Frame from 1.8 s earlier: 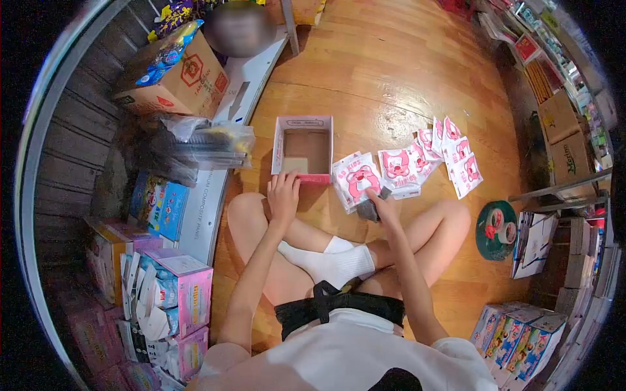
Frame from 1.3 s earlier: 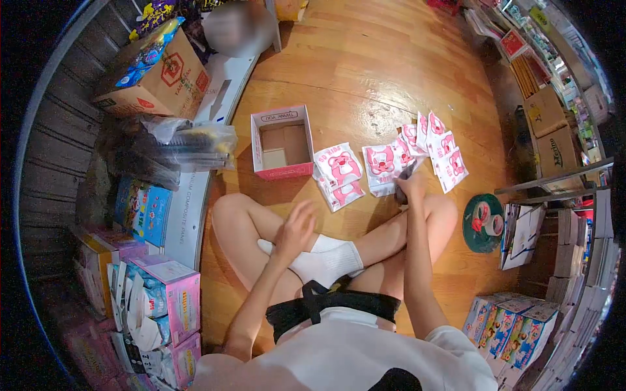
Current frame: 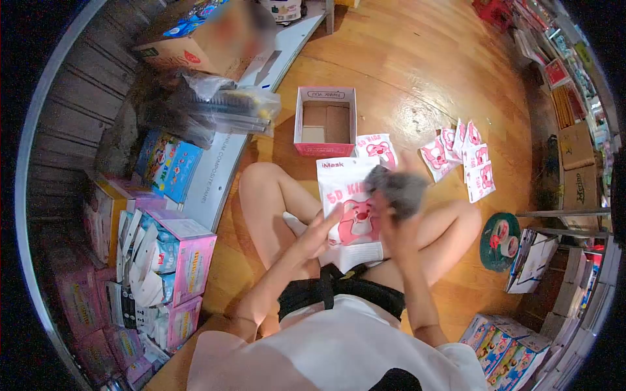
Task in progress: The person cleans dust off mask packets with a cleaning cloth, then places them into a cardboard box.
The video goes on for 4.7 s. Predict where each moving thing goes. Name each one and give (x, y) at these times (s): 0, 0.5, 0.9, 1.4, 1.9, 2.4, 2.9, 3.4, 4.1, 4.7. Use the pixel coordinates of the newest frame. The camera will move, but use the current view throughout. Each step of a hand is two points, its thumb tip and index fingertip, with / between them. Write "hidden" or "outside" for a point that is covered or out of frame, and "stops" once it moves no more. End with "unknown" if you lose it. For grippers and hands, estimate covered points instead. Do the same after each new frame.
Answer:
dark gray cleaning cloth: (397, 191) (330, 209) (343, 194) (326, 198) (300, 220) (310, 217) (312, 218) (424, 189) (329, 211) (349, 188)
white mask packet with pink bear: (349, 200) (320, 186) (328, 195) (319, 231) (313, 246) (312, 245) (296, 202) (349, 208) (329, 193) (319, 189)
left hand: (337, 204)/(349, 200) (303, 209)/(340, 192) (304, 220)/(328, 199) (309, 225)/(334, 206) (295, 212)/(306, 191) (308, 209)/(306, 195) (300, 196)/(286, 188) (323, 198)/(328, 191) (306, 213)/(323, 194) (285, 190)/(314, 171)
right hand: (371, 200)/(381, 173) (315, 244)/(317, 202) (337, 216)/(345, 177) (326, 239)/(327, 185) (304, 264)/(309, 202) (303, 229)/(310, 203) (301, 228)/(310, 181) (434, 186)/(436, 174) (324, 239)/(322, 197) (348, 189)/(347, 162)

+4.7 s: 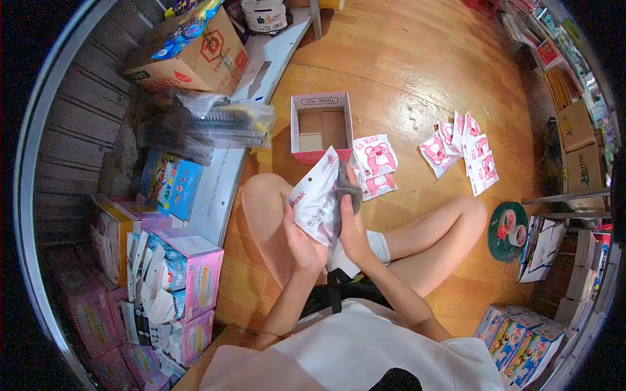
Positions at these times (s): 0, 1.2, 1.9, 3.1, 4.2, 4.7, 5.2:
dark gray cleaning cloth: (347, 195) (365, 233) (393, 205) (442, 217) (352, 203) (357, 183) (345, 203)
white mask packet with pink bear: (318, 198) (318, 203) (394, 161) (380, 157) stops
white mask packet with pink bear: (437, 153) (437, 153) (437, 153) (437, 175) (342, 210) (346, 233) (331, 214)
left hand: (283, 203)/(310, 181) (275, 205)/(290, 189) (333, 208)/(346, 197) (332, 210)/(315, 187) (316, 213)/(345, 194) (310, 236)/(331, 207) (307, 226)/(336, 202)
right hand: (346, 197)/(343, 170) (367, 228)/(375, 209) (406, 181)/(402, 181) (436, 197)/(437, 193) (348, 204)/(355, 180) (350, 181)/(355, 150) (342, 209)/(347, 173)

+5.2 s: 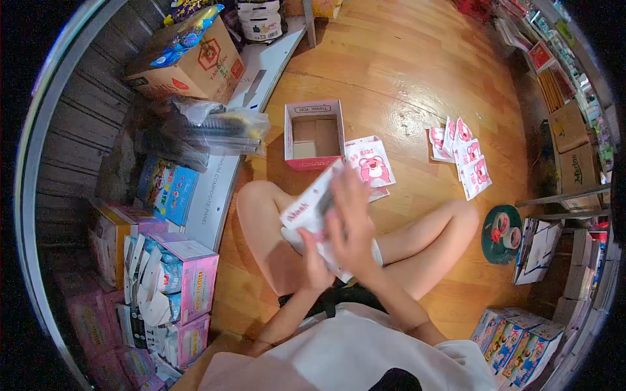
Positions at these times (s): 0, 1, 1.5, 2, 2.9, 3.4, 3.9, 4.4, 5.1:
dark gray cleaning cloth: (335, 207) (353, 222) (326, 261) (337, 244) (340, 198) (337, 198) (349, 233) (392, 196) (486, 182)
white mask packet with pink bear: (321, 217) (309, 207) (314, 212) (342, 213) (325, 226) (325, 226) (321, 213) (380, 171) (368, 165)
left hand: (298, 229)/(327, 207) (271, 208)/(299, 188) (304, 212)/(321, 205) (307, 222)/(333, 208) (303, 221)/(329, 201) (301, 225)/(327, 205) (295, 208)/(319, 193) (328, 221)/(342, 205) (343, 219)/(355, 212)
right hand: (331, 212)/(336, 178) (347, 213)/(344, 200) (325, 272)/(314, 246) (319, 259)/(320, 229) (336, 200)/(351, 168) (328, 206)/(337, 174) (346, 252)/(348, 212) (394, 184)/(397, 180) (476, 182)/(487, 180)

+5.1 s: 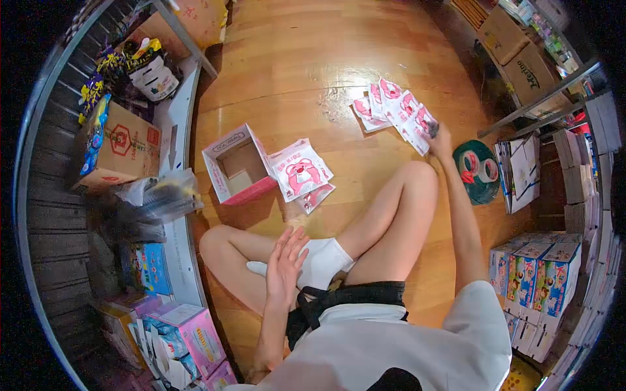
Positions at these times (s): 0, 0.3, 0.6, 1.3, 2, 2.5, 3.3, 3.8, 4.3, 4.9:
dark gray cleaning cloth: (432, 130) (420, 146) (426, 134) (316, 219) (262, 268) (272, 231) (282, 250) (324, 211) (261, 236) (252, 270)
white mask packet with pink bear: (422, 130) (423, 127) (423, 121) (261, 233) (247, 232) (259, 243) (268, 235) (282, 261) (275, 271) (255, 253)
left hand: (278, 244)/(292, 229) (272, 255)/(285, 241) (280, 257)/(292, 244) (257, 249)/(270, 231) (224, 259)/(245, 230) (247, 267)/(264, 238) (271, 274)/(266, 248) (259, 260)/(277, 244) (243, 277)/(264, 245) (229, 270)/(246, 249)
right hand: (422, 134)/(432, 127) (415, 150)/(425, 140) (421, 135)/(426, 134) (305, 218)/(305, 193) (260, 290)/(250, 254) (267, 240)/(270, 205) (261, 258)/(265, 227) (302, 211)/(311, 199) (255, 254)/(248, 216) (261, 310)/(237, 281)

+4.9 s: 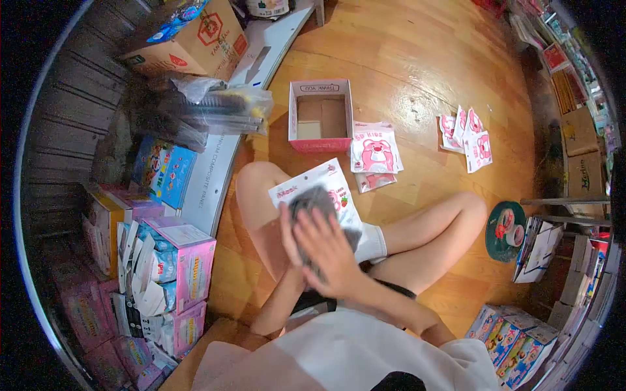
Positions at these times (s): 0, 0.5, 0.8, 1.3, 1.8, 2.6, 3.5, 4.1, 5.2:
dark gray cleaning cloth: (318, 223) (329, 213) (333, 228) (375, 236) (371, 189) (459, 180) (413, 223) (366, 207) (331, 200)
white mask packet with pink bear: (316, 205) (317, 201) (303, 205) (356, 190) (377, 146) stops
white mask packet with pink bear: (478, 151) (478, 151) (478, 151) (478, 151) (478, 151) (483, 150) (366, 237) (352, 225) (308, 202)
left hand: (284, 211)/(309, 197) (272, 201)/(301, 183) (270, 201)/(291, 184) (299, 199)/(329, 175) (288, 211)/(311, 193) (325, 207)/(343, 195) (358, 239)/(367, 229) (308, 215)/(350, 205) (282, 204)/(307, 187)
right hand: (302, 268)/(297, 227) (317, 248)/(319, 209) (323, 252)/(331, 217) (366, 222)/(374, 205) (385, 166)/(375, 167) (458, 160)/(465, 161) (401, 215)/(394, 192) (344, 235)/(357, 196) (322, 236)/(322, 203)

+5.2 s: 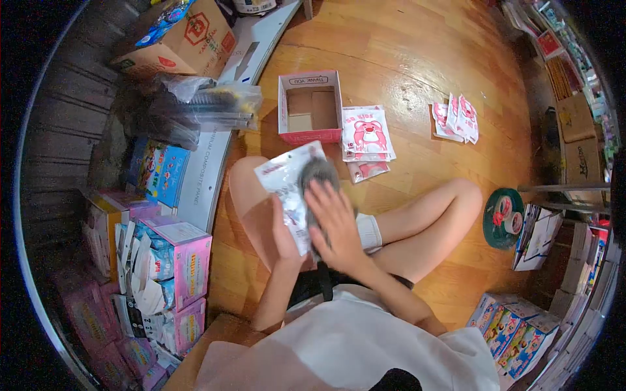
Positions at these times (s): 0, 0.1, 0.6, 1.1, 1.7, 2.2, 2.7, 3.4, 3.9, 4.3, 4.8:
dark gray cleaning cloth: (320, 191) (324, 208) (309, 204) (380, 208) (390, 204) (342, 183) (341, 191) (333, 186) (327, 182) (360, 208) (382, 207)
white mask packet with pink bear: (296, 194) (297, 192) (297, 198) (347, 171) (310, 189) (317, 185) (316, 195) (328, 229) (323, 217) (305, 201) (359, 164)
left hand: (272, 196)/(296, 178) (270, 195)/(299, 178) (270, 207)/(303, 184) (293, 195)/(292, 179) (313, 197)/(319, 183) (291, 219)/(320, 188) (292, 214)/(320, 190) (312, 215)/(332, 201) (301, 204)/(324, 189) (308, 201)/(316, 191) (303, 181)/(296, 162)
right hand: (312, 227)/(310, 193) (312, 246)/(311, 214) (298, 239)/(302, 187) (371, 194)/(373, 183) (386, 194)/(386, 179) (327, 207)/(340, 169) (328, 214)/(341, 179) (331, 208)/(328, 174) (330, 194)/(327, 162) (356, 199)/(349, 189) (385, 181)/(386, 179)

